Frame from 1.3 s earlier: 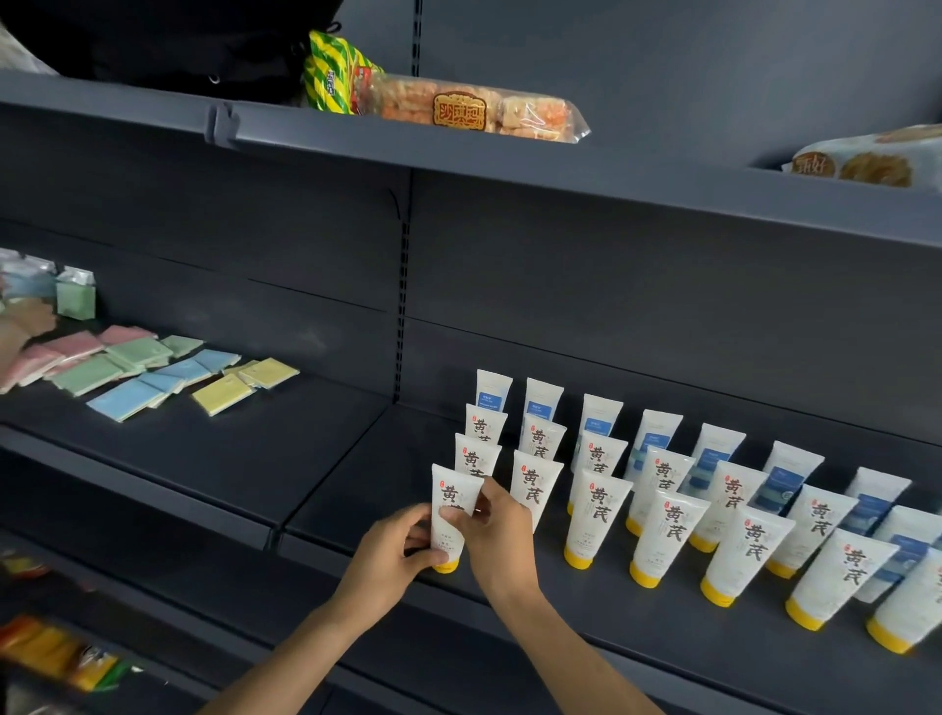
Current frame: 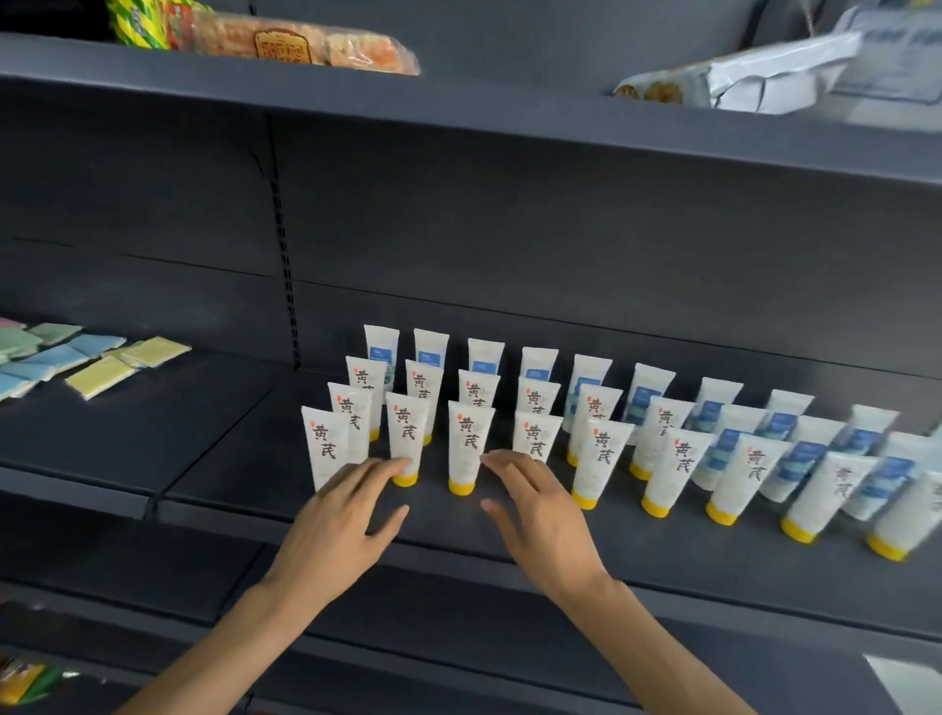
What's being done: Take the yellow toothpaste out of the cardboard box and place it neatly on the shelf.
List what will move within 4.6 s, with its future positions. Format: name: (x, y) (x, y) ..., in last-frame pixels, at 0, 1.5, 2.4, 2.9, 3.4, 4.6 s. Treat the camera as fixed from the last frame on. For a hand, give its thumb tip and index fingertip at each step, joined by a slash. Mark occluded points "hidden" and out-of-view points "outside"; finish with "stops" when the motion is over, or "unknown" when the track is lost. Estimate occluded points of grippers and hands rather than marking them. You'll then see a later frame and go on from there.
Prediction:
left hand: (407, 514)/(406, 464) outside outside unknown
right hand: (488, 501)/(485, 458) outside outside outside outside outside

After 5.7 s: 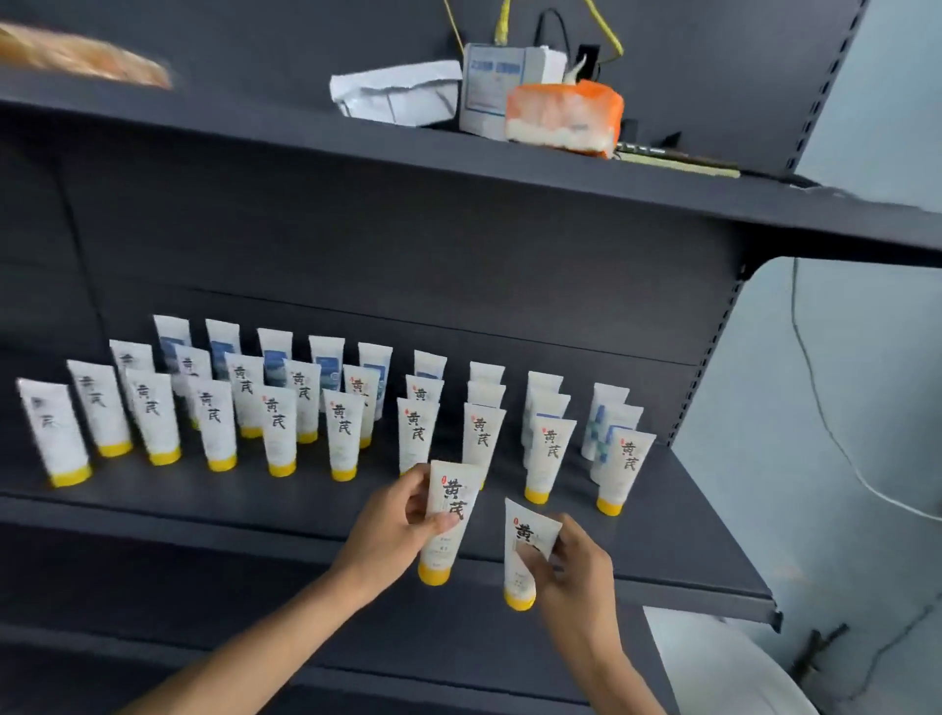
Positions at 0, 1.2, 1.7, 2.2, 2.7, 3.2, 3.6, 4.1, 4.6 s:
white tube with yellow cap: (447, 520) (138, 442) (128, 438) stops
white tube with yellow cap: (525, 553) (252, 474) (241, 484) (225, 484) (190, 458) (179, 441) (182, 445) (175, 443) (175, 438)
left hand: (456, 518)/(455, 477) (123, 440)/(135, 407) (118, 437)/(127, 401) (88, 469)/(84, 433) (186, 503)/(196, 463) (188, 476)/(196, 439) (189, 482)/(199, 447) (174, 491)/(181, 449) (197, 521)/(214, 474)
right hand: (524, 553)/(526, 548) (249, 470)/(238, 445) (240, 482)/(230, 455) (225, 482)/(223, 455) (185, 447)/(190, 423) (176, 430)/(182, 413) (179, 438)/(189, 427) (172, 444)/(206, 416) (264, 510)/(275, 465)

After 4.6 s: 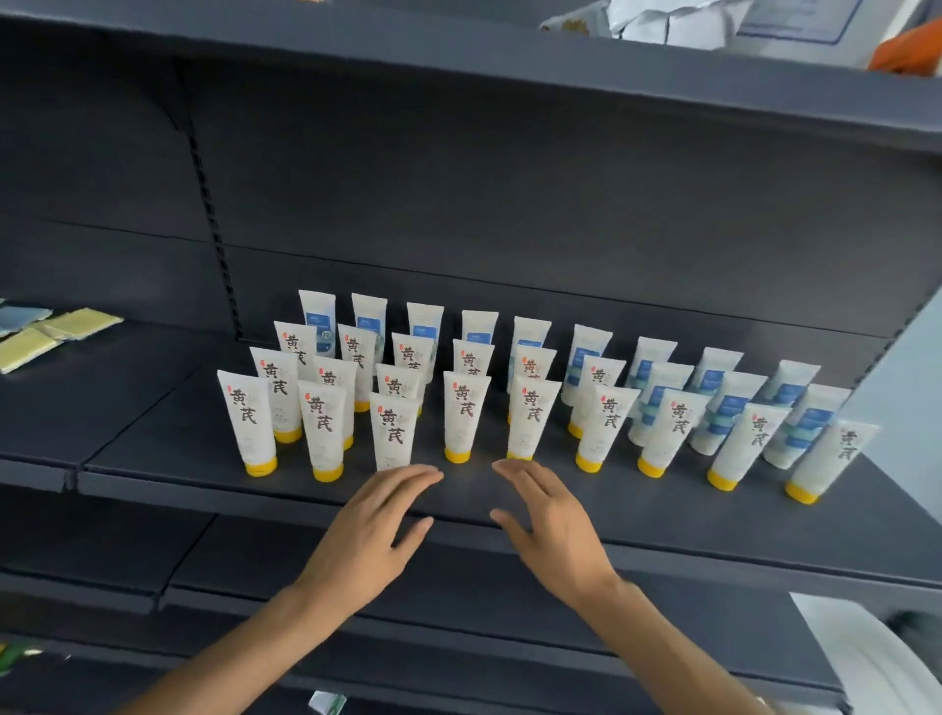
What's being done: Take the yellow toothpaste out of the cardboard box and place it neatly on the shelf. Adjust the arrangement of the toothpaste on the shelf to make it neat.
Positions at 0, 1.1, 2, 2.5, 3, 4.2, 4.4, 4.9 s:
white tube with yellow cap: hidden outside outside outside outside outside (827, 678) (731, 576)
left hand: (432, 522)/(438, 472) (862, 708)/(877, 664) outside outside outside outside outside/(893, 709) (778, 627)/(783, 580)
right hand: (495, 510)/(496, 462) outside outside outside outside outside outside (802, 572)/(807, 574)

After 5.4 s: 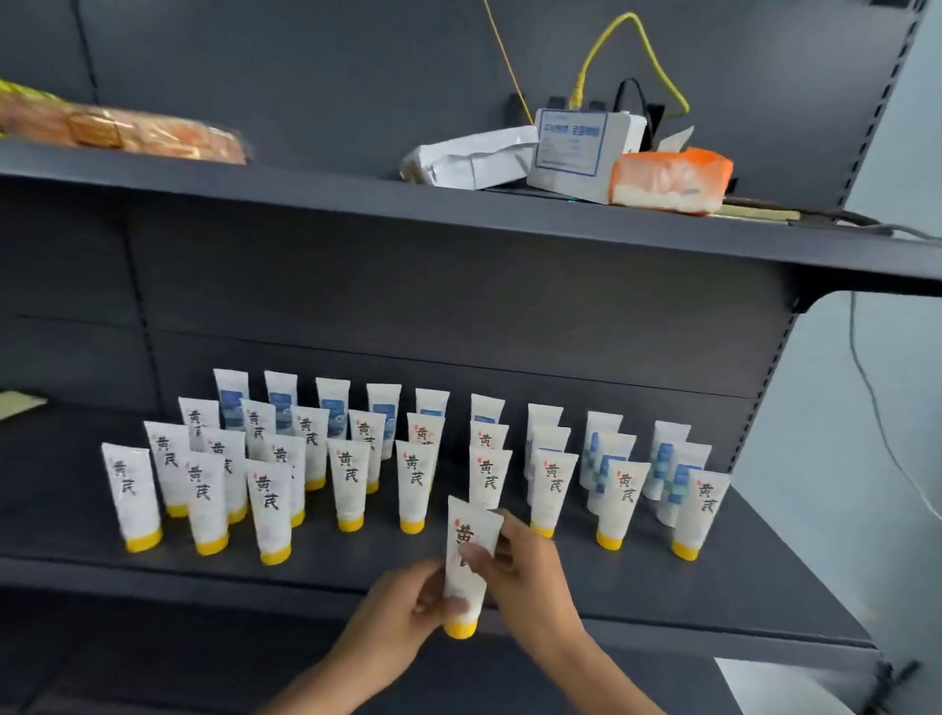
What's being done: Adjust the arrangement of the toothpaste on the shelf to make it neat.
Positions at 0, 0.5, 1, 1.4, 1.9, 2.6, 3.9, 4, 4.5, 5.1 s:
white tube with yellow cap: (468, 566) (374, 517) (345, 518) (345, 514) (340, 510) (343, 497) stops
left hand: (467, 599)/(470, 571) (373, 546)/(373, 517) (345, 541)/(346, 517) (342, 537)/(345, 519) (331, 523)/(316, 475) (253, 360)/(263, 328) (232, 387)/(237, 381) (232, 386)/(238, 380) (253, 365)/(262, 347) (337, 392)/(348, 377)
right hand: (464, 543)/(464, 538) (366, 500)/(366, 492) (338, 501)/(338, 492) (339, 501)/(341, 490) (337, 499)/(348, 470) (325, 403)/(330, 379) (278, 391)/(280, 382) (279, 391)/(280, 383) (289, 372)/(293, 354) (374, 395)/(374, 381)

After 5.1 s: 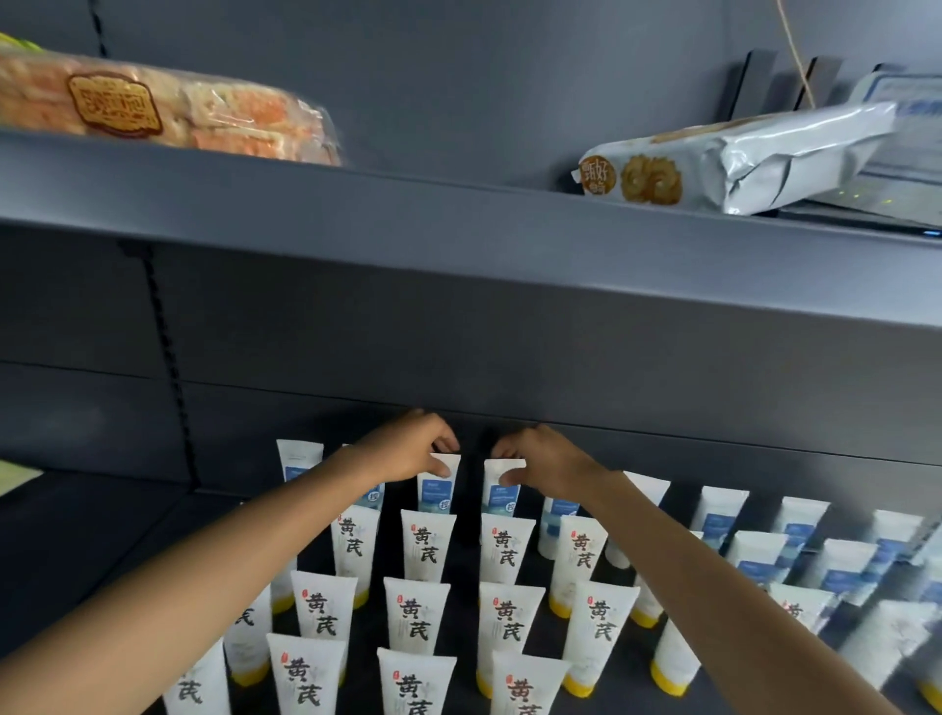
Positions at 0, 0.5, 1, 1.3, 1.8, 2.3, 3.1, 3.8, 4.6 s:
white tube with blue label: (437, 485) (440, 485) (475, 489) stops
white tube with blue label: (502, 488) (502, 488) (540, 497) stops
white tube with blue label: (559, 516) (559, 516) (559, 516) (577, 495) (591, 495) (624, 503) (708, 522) stops
white tube with blue label: (642, 494) (642, 494) (642, 494) (648, 510) (677, 510) (806, 511) stops
white tube with blue label: (717, 516) (717, 516) (717, 516) (717, 516) (717, 516) (717, 516) (728, 510) (741, 510) (733, 506)
white tube with blue label: (888, 545) (888, 545) (888, 545) (888, 545) (888, 545) (888, 545) (888, 545) (912, 553) (896, 537)
left hand: (447, 475)/(455, 448) (444, 470)/(453, 460) (533, 455)/(537, 430) (584, 484)/(583, 460) (578, 491)/(572, 484) (719, 475)/(710, 446) (740, 515)/(721, 505) (743, 516)/(745, 514) (775, 491)/(770, 465)
right hand: (501, 480)/(494, 455) (505, 471)/(498, 460) (576, 451)/(569, 426) (638, 489)/(629, 463) (648, 496)/(635, 480) (771, 486)/(760, 462) (793, 509)/(772, 484) (890, 526)/(871, 507) (884, 504)/(863, 472)

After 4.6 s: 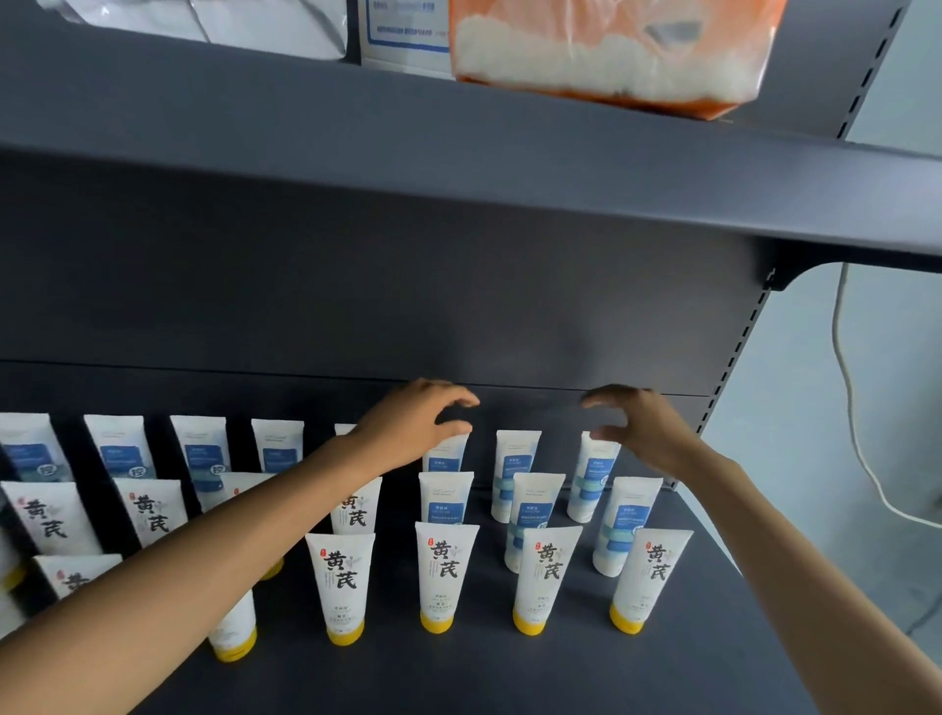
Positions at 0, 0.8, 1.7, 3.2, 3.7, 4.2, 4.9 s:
white tube with blue label: (445, 501) (446, 495) (449, 495) (405, 532) stops
white tube with blue label: (531, 513) (530, 513) (512, 505) stops
white tube with blue label: (626, 522) (626, 522) (624, 524) (600, 503) stops
left hand: (470, 428)/(476, 402) (451, 499)/(430, 490) (451, 496)/(431, 493) (262, 498)/(281, 467) (257, 493)/(268, 476) (260, 487)/(272, 471) (263, 486)/(272, 471)
right hand: (592, 434)/(583, 405) (525, 496)/(519, 465) (626, 495)/(616, 482) (400, 479)/(389, 449) (348, 500)/(346, 480) (350, 487)/(346, 470) (345, 480)/(341, 457)

